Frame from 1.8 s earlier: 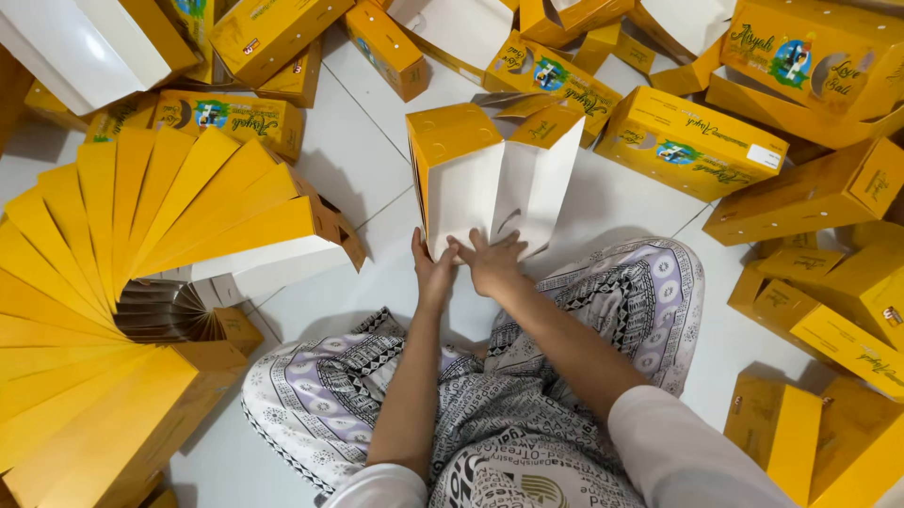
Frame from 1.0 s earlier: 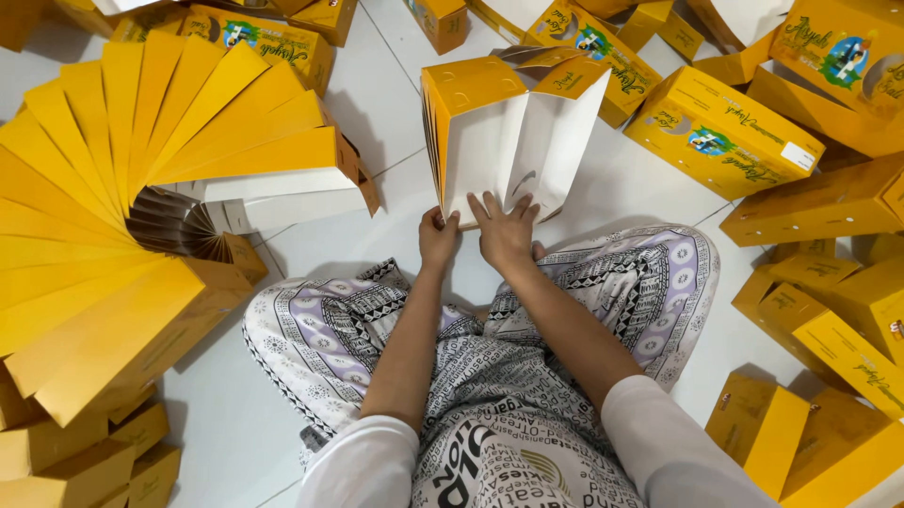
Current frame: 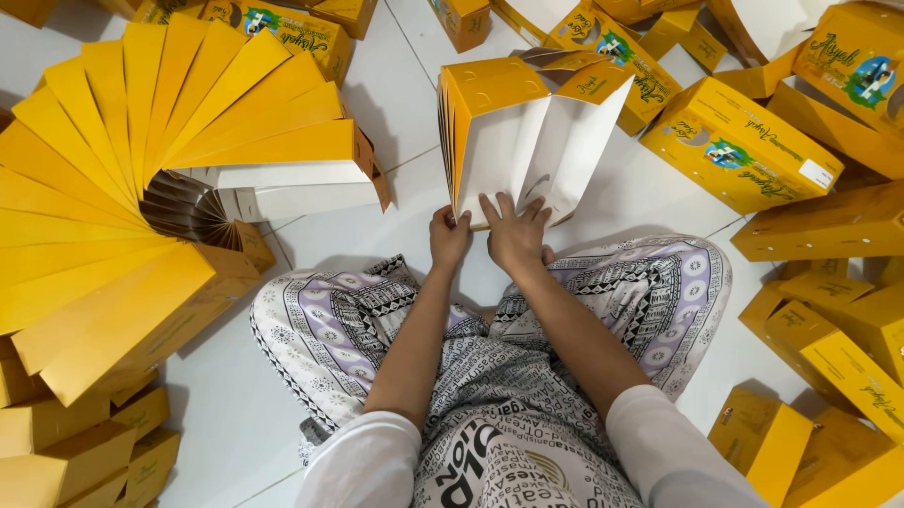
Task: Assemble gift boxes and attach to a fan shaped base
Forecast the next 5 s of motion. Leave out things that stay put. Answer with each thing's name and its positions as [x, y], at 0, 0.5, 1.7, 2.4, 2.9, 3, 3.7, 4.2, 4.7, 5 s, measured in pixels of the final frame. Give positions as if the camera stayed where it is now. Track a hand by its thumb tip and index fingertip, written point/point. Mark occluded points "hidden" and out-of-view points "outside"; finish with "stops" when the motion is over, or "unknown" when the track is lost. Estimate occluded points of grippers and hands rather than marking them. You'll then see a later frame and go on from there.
large circular fan of nested yellow boxes: [162, 190] [162, 190] [167, 178] [233, 162] [256, 171] [258, 173] [258, 206] [268, 210] [307, 202] [306, 196]
small fan of nested yellow boxes: [528, 138] [526, 135] [502, 148] [464, 58] [499, 128] [474, 116] [362, 79] [348, 66] [338, 104] [336, 100]
left hand: [471, 217]/[455, 213] [486, 232]/[450, 218] [223, 213]/[149, 128] [204, 158]/[170, 127] [242, 170]/[213, 129] [240, 186]/[217, 137] [259, 189]/[213, 164] [287, 223]/[218, 151] [300, 216]/[232, 154] [312, 207]/[240, 155]
right hand: [499, 240]/[488, 208] [492, 234]/[483, 210] [464, 151]/[478, 147] [380, 156]/[389, 130] [422, 210]/[440, 188] [405, 204]/[415, 177] [354, 150]/[358, 147] [349, 135]/[302, 65] [296, 172]/[280, 112] [252, 116]/[246, 85]

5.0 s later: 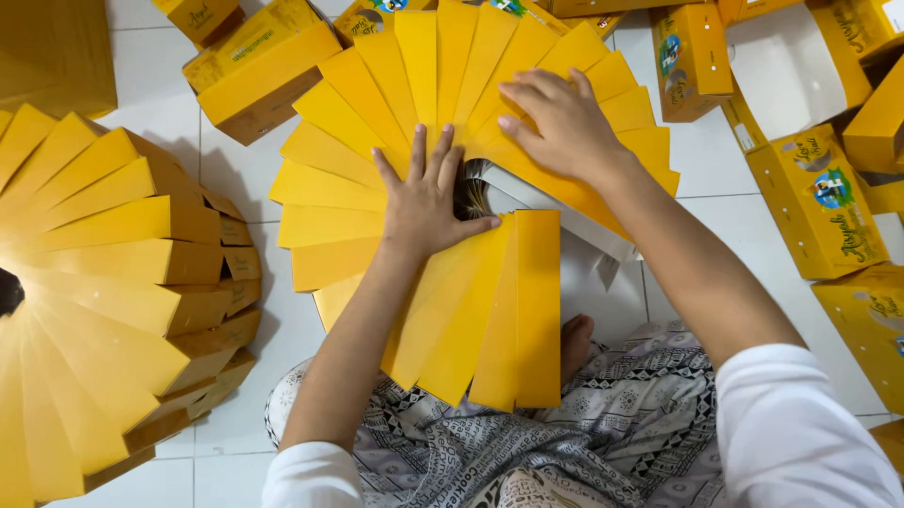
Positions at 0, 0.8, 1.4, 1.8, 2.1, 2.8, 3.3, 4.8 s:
large circular fan of nested yellow boxes: [459, 198] [482, 194] [478, 199] [484, 200] [483, 207] [477, 212] [477, 192] [485, 180]
small fan of nested yellow boxes: [586, 148] [609, 164] [601, 172] [599, 175] hidden hidden hidden hidden
left hand: [504, 234]/[461, 156] [506, 227]/[481, 147] [509, 230]/[484, 147] [512, 230]/[504, 160] [522, 233]/[502, 158] [522, 237]/[517, 168] [522, 213]/[512, 152] [530, 225]/[517, 165]
right hand: [501, 130]/[502, 96] [404, 71]/[408, 26] [612, 61]/[614, 60] [591, 78]/[601, 40] [758, 169]/[726, 147] [749, 157]/[760, 145] [509, 318]/[542, 252] [577, 72]/[544, 53]

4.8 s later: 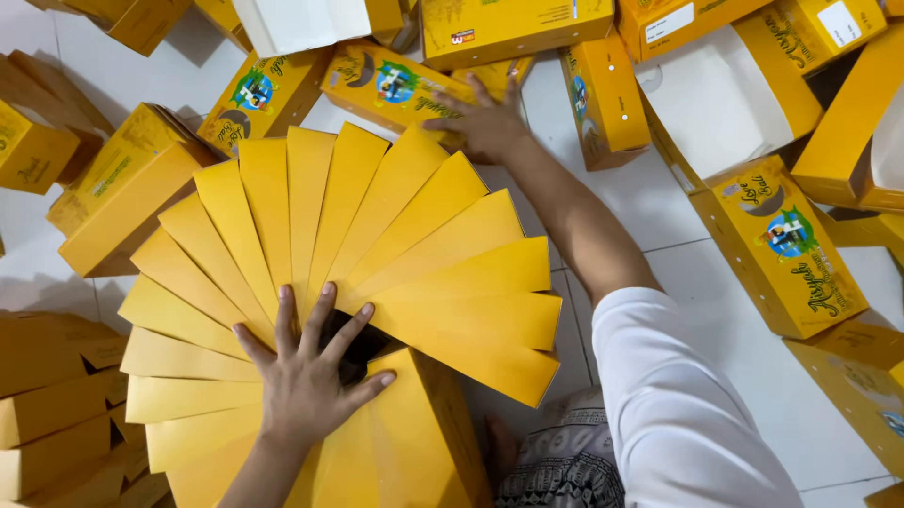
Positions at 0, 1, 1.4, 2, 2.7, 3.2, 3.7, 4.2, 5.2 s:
large circular fan of nested yellow boxes: [339, 339] [330, 270] [322, 280] [295, 272] stops
yellow gift box: [400, 92] [565, 387] [578, 407] outside outside outside outside outside [619, 488]
yellow gift box: hidden [633, 247] [633, 247] [633, 247] [633, 247] [633, 247] [633, 247] [633, 247] [650, 262]
left hand: [397, 386]/[371, 317] [385, 284]/[330, 241] [375, 300]/[314, 258] [398, 309]/[345, 267] [572, 487]/[562, 444] outside/[546, 455] outside/[542, 476] [550, 470]/[595, 458] [520, 427]/[504, 393]
right hand: [465, 148]/[425, 131] [586, 377]/[576, 341] [549, 385]/[574, 349] [636, 463]/[632, 403] outside outside/[668, 468] outside/[622, 463] outside [650, 345]/[697, 304]

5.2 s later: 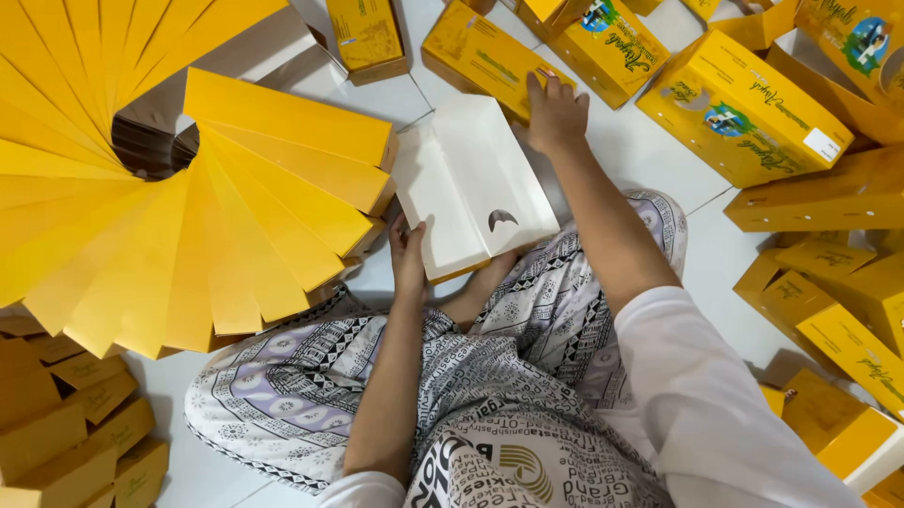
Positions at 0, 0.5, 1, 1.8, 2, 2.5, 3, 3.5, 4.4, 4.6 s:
yellow gift box: [469, 190] [477, 180] [539, 168] [539, 168] [539, 168] [478, 148] [524, 195] [544, 158] [571, 103] [596, 109]
yellow gift box: [494, 68] [576, 76] [454, 188] [486, 232] [534, 207] [560, 116] [586, 42] [530, 150] [513, 110] [529, 110]
left hand: [423, 233]/[407, 221] [424, 216]/[404, 193] [451, 229]/[461, 202] [423, 203]/[459, 179] [550, 325]/[484, 197] [469, 193]/[442, 184] [457, 242]/[440, 187] [486, 240]/[433, 177] [537, 230]/[525, 180] [539, 230]/[532, 190]
right hand: [509, 130]/[533, 78] [562, 139]/[611, 89] [495, 297]/[511, 220] [524, 232]/[507, 197] [546, 199]/[591, 156] [535, 248]/[525, 212] [504, 135]/[505, 118] [487, 289]/[500, 271] [575, 122]/[606, 78] [581, 146]/[611, 95]

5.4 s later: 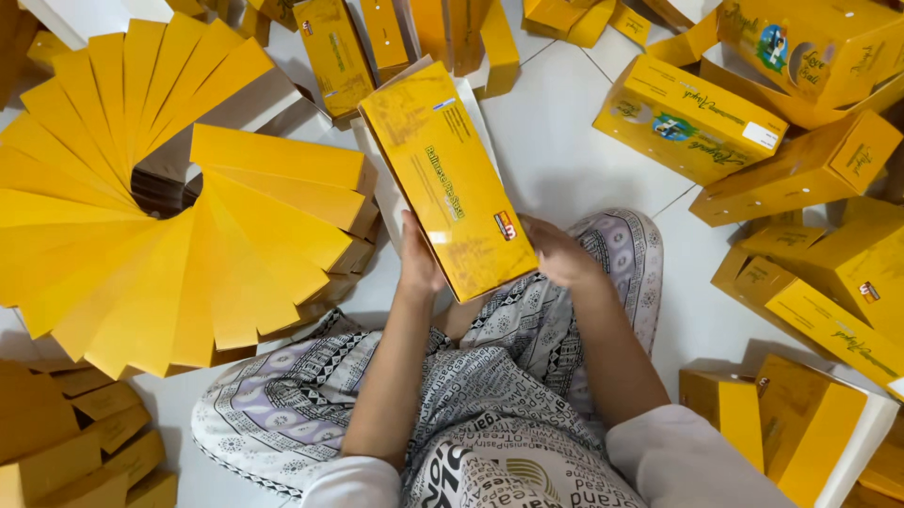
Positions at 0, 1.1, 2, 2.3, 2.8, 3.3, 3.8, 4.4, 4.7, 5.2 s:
yellow gift box: [388, 176] [388, 176] [411, 162] [441, 183] [450, 160] [468, 167] [435, 164] [439, 152] [445, 154] [422, 134]
yellow gift box: hidden [415, 133] [422, 159] hidden hidden hidden hidden hidden hidden hidden
yellow gift box: [449, 181] [444, 269] [492, 131] [462, 100] [468, 137] [476, 160] [440, 157] [442, 147] [449, 151] [425, 128]
yellow gift box: [473, 40] [473, 40] [473, 40] [473, 40] [473, 40] [473, 40] [473, 40] [446, 8] outside [506, 260]
left hand: [406, 218]/[449, 194] [389, 243]/[417, 218] [438, 234]/[398, 229] [425, 245]/[402, 233] [431, 236]/[411, 221] [433, 243]/[421, 229] [426, 249]/[406, 237] [418, 236]/[403, 239] [415, 241]/[403, 235] [432, 329]/[423, 236]
right hand: [528, 227]/[485, 242] [448, 302]/[422, 262] [522, 242]/[503, 235] [439, 183]/[412, 170] [431, 230]/[441, 216] [468, 263]/[462, 248] [447, 267]/[433, 245] outside outside [586, 245]/[576, 180]

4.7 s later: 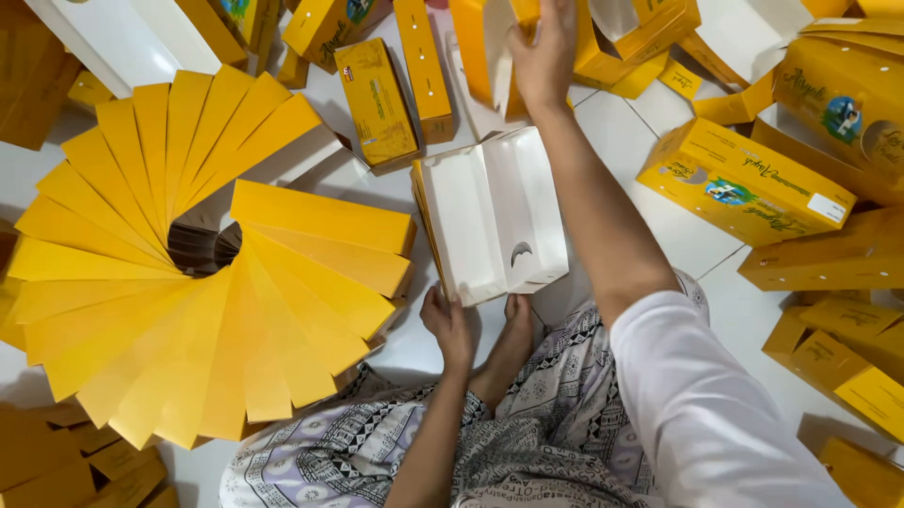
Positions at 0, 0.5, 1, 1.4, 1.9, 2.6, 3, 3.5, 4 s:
large circular fan of nested yellow boxes: [209, 257] [209, 257] [209, 257] [209, 257] [209, 257] [209, 257] [198, 251] [219, 257] [252, 272]
yellow gift box: [490, 214] [494, 229] [494, 229] [494, 229] [492, 237] [599, 232] [461, 79] [375, 101] [486, 162]
yellow gift box: [511, 49] [568, 368] [486, 349] [488, 316] [501, 193] hidden hidden hidden hidden
left hand: [453, 301]/[438, 290] [483, 420]/[474, 314] [449, 369]/[465, 316] [442, 286]/[486, 301] [467, 297]/[445, 293] [492, 285]/[468, 225] [195, 236]/[145, 199] [233, 242]/[179, 198] [280, 262]/[236, 211]
right hand: [519, 29]/outside [683, 373]/[665, 290] [506, 352]/[514, 308] [549, 458]/[508, 381] [500, 253]/[463, 233] [474, 266]/[487, 272] [383, 174]/[393, 160] [349, 211]/[369, 213] [458, 262]/[468, 265]

